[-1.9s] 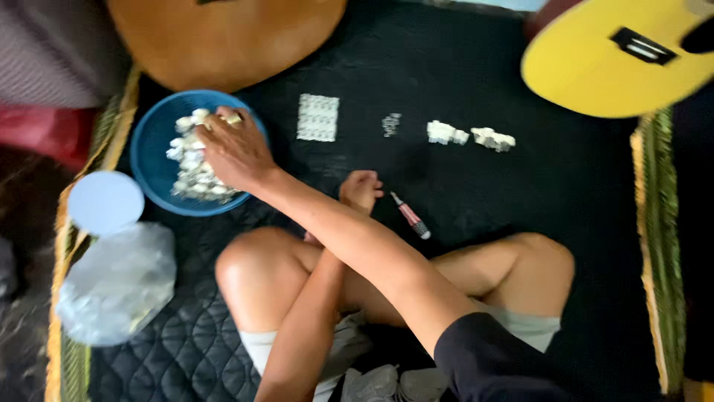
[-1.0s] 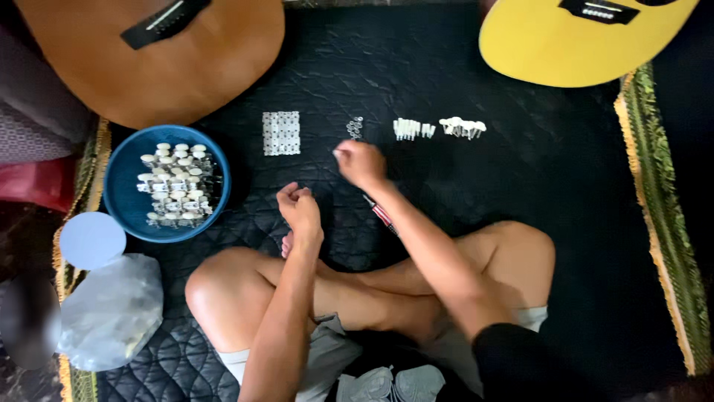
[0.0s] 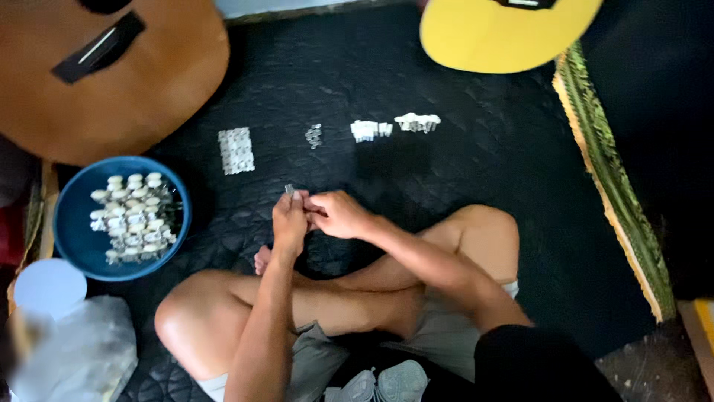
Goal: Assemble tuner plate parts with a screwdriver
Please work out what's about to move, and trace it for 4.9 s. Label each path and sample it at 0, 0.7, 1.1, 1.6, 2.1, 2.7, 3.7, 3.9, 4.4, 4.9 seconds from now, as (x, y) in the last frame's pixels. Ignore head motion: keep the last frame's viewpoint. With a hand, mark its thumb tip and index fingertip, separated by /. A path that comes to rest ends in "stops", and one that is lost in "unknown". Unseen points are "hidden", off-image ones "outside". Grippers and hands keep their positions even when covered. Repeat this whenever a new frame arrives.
metal tuner plate: (291, 197) (320, 194) (316, 202) (322, 205) (320, 209) (316, 213) (317, 208) (320, 208) (313, 200) (316, 192)
tuning key with cream knob: (436, 121) (438, 126) (439, 129) (335, 205) (330, 210) hidden (326, 210) (325, 206) (321, 198) (325, 192)
left hand: (291, 193)/(301, 192) (318, 199)/(325, 194) (314, 200)/(320, 190) (319, 205)/(329, 210) (318, 208)/(329, 216) (311, 207)/(326, 227) (311, 205)/(323, 222) (315, 205)/(326, 224) (305, 197)/(322, 210) (315, 200)/(326, 202)
right hand: (311, 217)/(311, 214) (434, 128)/(433, 113) (441, 129)/(442, 128) (338, 209)/(331, 200) (333, 209)/(324, 209) (329, 216)/(318, 217) (330, 217)/(326, 210) (332, 215)/(332, 215) (395, 142)/(396, 132) (389, 135)/(391, 125)

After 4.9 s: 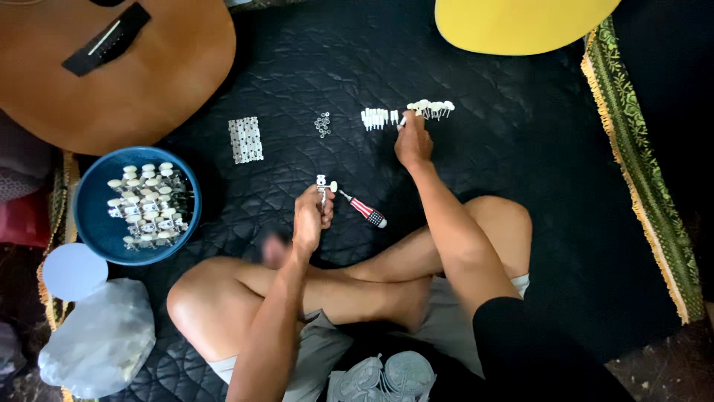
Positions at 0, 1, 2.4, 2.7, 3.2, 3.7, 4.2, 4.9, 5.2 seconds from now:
metal tuner plate: (321, 188) (330, 194) (327, 195) (332, 197) (330, 199) (323, 194) (312, 185) (309, 177) (310, 177)
tuning key with cream knob: (332, 186) (341, 195) (336, 201) (341, 201) (335, 198) (329, 194) (323, 191) (321, 179) (321, 177)
left hand: (322, 195)/(333, 196) (330, 199)/(337, 205) (325, 200)/(339, 204) (331, 205)/(340, 194) (321, 196)/(334, 207) (317, 192)/(331, 201) (305, 184)/(319, 198) (309, 187)/(315, 174) (310, 185)/(313, 172)
right hand: (400, 126)/(403, 116) (335, 193)/(332, 183) (339, 203)/(331, 194) (343, 196)/(343, 207) (338, 197)/(334, 208) (333, 196)/(333, 197) (332, 162)/(326, 180) (331, 115)/(327, 114) (333, 117)/(330, 115)

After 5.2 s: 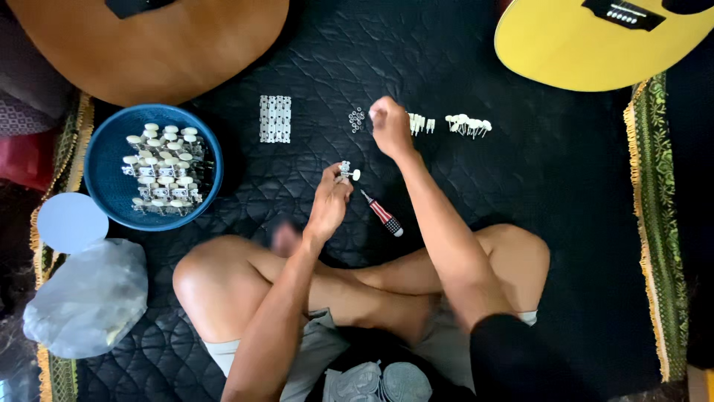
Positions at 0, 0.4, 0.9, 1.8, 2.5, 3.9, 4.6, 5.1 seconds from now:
metal tuner plate: (344, 172) (349, 180) (349, 182) stops
small metal gear: (371, 113) (355, 176) (354, 178) (352, 181) hidden (354, 182) hidden hidden
left hand: (343, 181)/(347, 167) (346, 190)/(351, 173) (351, 194)/(352, 175) (349, 194)/(350, 173) (350, 196)/(351, 176) (351, 196)/(352, 177) (352, 194)/(353, 177) (353, 196)/(361, 186)
right hand: (375, 113)/(372, 111) (362, 177)/(358, 173) (358, 185)/(354, 182) stops

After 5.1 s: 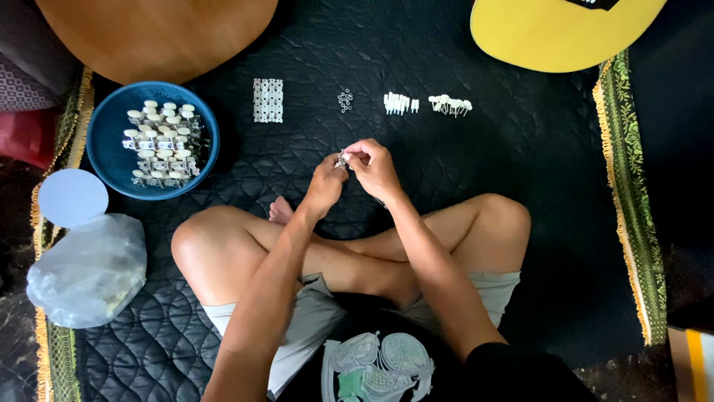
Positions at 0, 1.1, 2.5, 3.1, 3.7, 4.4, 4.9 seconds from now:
screwdriver with flag-pattern handle: hidden (379, 163) (369, 167) (379, 180) (374, 186) stops
metal tuner plate: (340, 161) (341, 159) (341, 161) (299, 145) (315, 144) (324, 150) (326, 154)
tuning key with cream knob: (347, 157) (350, 163) (351, 166) (311, 146) (327, 147) (335, 153) (336, 158)
left hand: (343, 169)/(351, 161) (344, 175)/(350, 161) (341, 172)/(347, 160) (308, 161)/(312, 155) (320, 157)/(324, 146) (326, 159)/(333, 150) (329, 164)/(336, 154)
right hand: (346, 156)/(344, 151) (381, 173)/(377, 158) (375, 178)/(366, 163) (381, 185)/(380, 175) (351, 153)/(348, 154) (341, 144)/(339, 142) (338, 150)/(335, 151)

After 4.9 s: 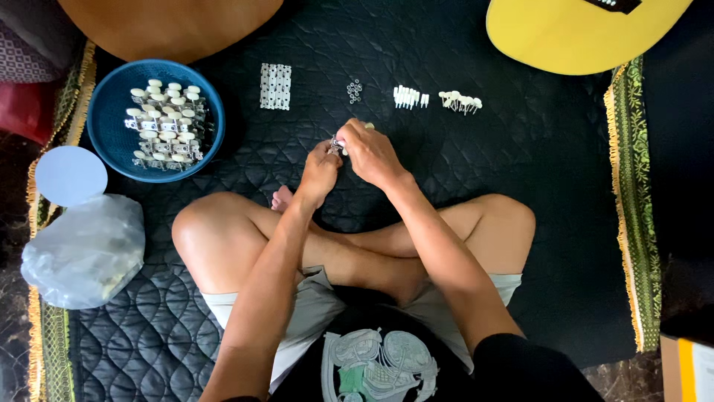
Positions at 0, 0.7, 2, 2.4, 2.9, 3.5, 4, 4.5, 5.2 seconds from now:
screwdriver with flag-pattern handle: (379, 181) (379, 181) (379, 181) (381, 180) (376, 151) (370, 151) (367, 152) (373, 159) (374, 168)
left hand: (335, 156)/(342, 146) (338, 159)/(345, 149) (342, 164)/(348, 152) (343, 166)/(349, 153) (343, 163)/(350, 154) (342, 160)/(347, 149) (342, 160)/(347, 151) (334, 157)/(329, 136) (337, 160)/(330, 129)
right hand: (346, 143)/(344, 143) (339, 146)/(338, 142) (346, 139)/(344, 135) (384, 188)/(387, 177) (386, 161)/(378, 146) (381, 162)/(371, 148) (379, 159)/(370, 149) (375, 175)/(381, 155) (381, 175)/(382, 162)

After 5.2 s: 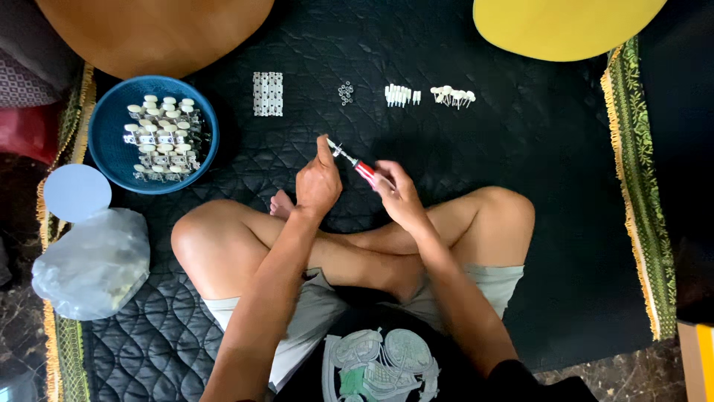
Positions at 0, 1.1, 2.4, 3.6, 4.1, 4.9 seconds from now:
right hand: (373, 177)/(374, 164) (369, 188)/(377, 173) (365, 185)/(372, 173) (378, 173)/(365, 180) (363, 189)/(373, 175) (370, 180)/(369, 177)

